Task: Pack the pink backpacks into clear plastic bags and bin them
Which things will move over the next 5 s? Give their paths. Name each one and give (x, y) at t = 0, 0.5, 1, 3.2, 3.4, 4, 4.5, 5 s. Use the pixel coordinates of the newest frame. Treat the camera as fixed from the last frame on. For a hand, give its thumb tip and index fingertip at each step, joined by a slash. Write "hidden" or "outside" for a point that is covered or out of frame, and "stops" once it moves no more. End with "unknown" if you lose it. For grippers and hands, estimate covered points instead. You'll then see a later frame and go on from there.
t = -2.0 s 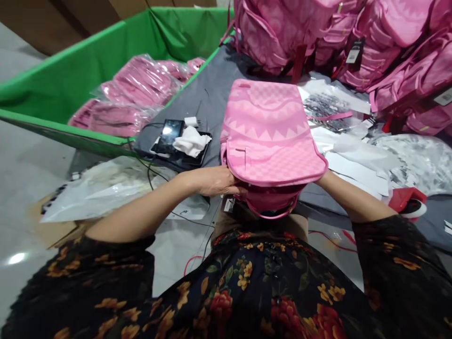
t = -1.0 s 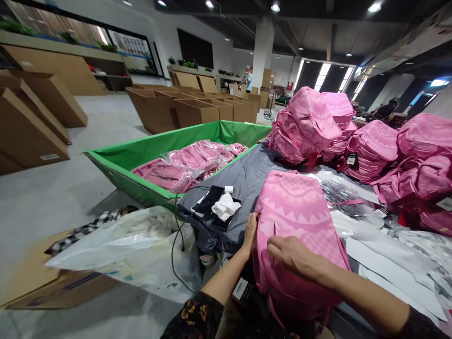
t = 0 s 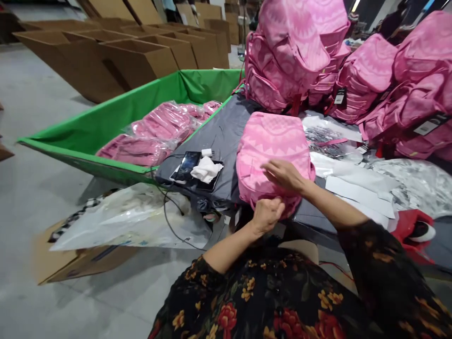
pink patterned backpack: (274, 160) (278, 165) (268, 169) (277, 167) (274, 165) (278, 172) (269, 170) (268, 165)
left hand: (282, 202)/(280, 209) (291, 208)/(287, 208) (285, 213)/(280, 217) (297, 230)/(291, 231) (296, 233)/(294, 235) (267, 207)/(261, 190) (281, 229)/(283, 215) (255, 213)/(254, 204)
right hand: (264, 176)/(258, 174) (302, 210)/(296, 208) (309, 162)/(309, 167) (298, 222)/(292, 229) (317, 221)/(305, 224) (315, 221)/(318, 225) (234, 220)/(235, 222) (347, 205)/(347, 207)

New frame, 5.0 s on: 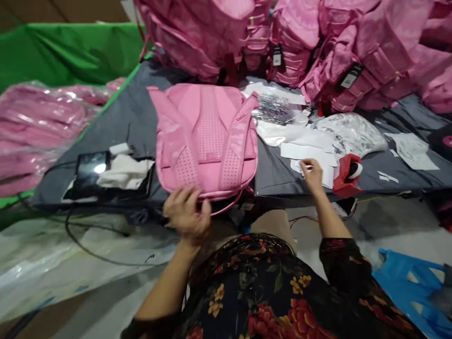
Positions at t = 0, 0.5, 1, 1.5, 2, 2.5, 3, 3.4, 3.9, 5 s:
pink patterned backpack: (206, 143) (200, 143) (196, 146) stops
thin white wrapping paper: hidden hidden (325, 171) (275, 209) (263, 221) (295, 230) (258, 205) (237, 203) (240, 199) (239, 209)
left hand: (207, 203)/(201, 193) (188, 193)/(189, 193) (205, 203)/(206, 197) (282, 211)/(278, 203) (254, 216)/(251, 210) (237, 199)/(239, 205) (253, 207)/(252, 212) (234, 205)/(232, 205) (232, 198)/(230, 196) (234, 196)/(233, 195)
right hand: (299, 164)/(301, 166) (315, 169)/(317, 172) (328, 159)/(327, 162) (277, 204)/(278, 200) (269, 204)/(269, 205) (292, 217)/(299, 222) (236, 187)/(244, 193) (236, 194)/(242, 194) (234, 190)/(244, 194) (242, 202)/(235, 198)

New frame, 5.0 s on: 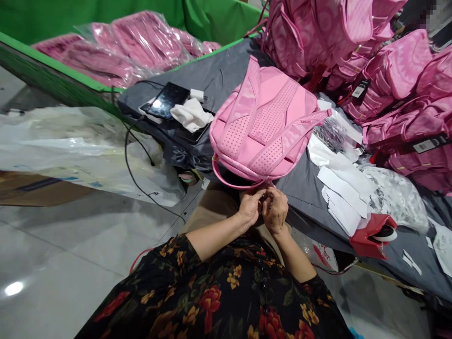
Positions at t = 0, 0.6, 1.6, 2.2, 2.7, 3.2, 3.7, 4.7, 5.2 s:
right hand: (269, 198)/(264, 190) (269, 185)/(266, 187) (271, 185)/(270, 191) (347, 221)/(343, 223) (381, 244)/(379, 253) (348, 227)/(344, 240) (272, 187)/(275, 193) (268, 189)/(269, 193) (270, 187)/(269, 195)

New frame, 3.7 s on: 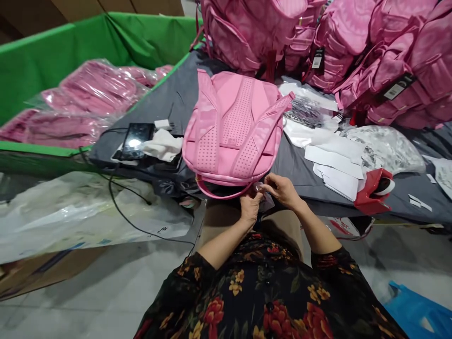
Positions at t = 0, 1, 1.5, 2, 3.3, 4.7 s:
pink patterned backpack: (234, 130) (234, 130) (234, 130) (253, 170) (249, 168) (248, 170)
thin white wrapping paper: (264, 198) (264, 195) (266, 201) (296, 221) hidden hidden
left hand: (265, 188)/(260, 186) (259, 186)/(254, 185) (257, 192)/(252, 187) (195, 137)/(191, 138) unknown
right hand: (260, 183)/(266, 187) (259, 186)/(262, 189) (258, 184)/(263, 191) (288, 220)/(282, 214) (201, 114)/(210, 119) (290, 93)/(294, 95)

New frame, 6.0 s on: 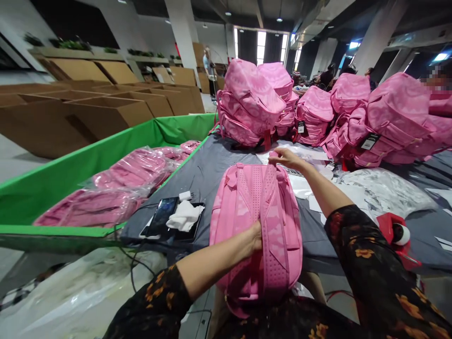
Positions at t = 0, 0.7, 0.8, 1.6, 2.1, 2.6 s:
pink patterned backpack: (258, 235) (258, 237) (258, 241) (261, 241) (266, 237) (269, 230)
right hand: (264, 161)/(274, 162) (263, 176)/(266, 171) (264, 181)/(266, 174) (259, 184)/(265, 180) (273, 179)/(268, 176) (270, 176)/(269, 169)

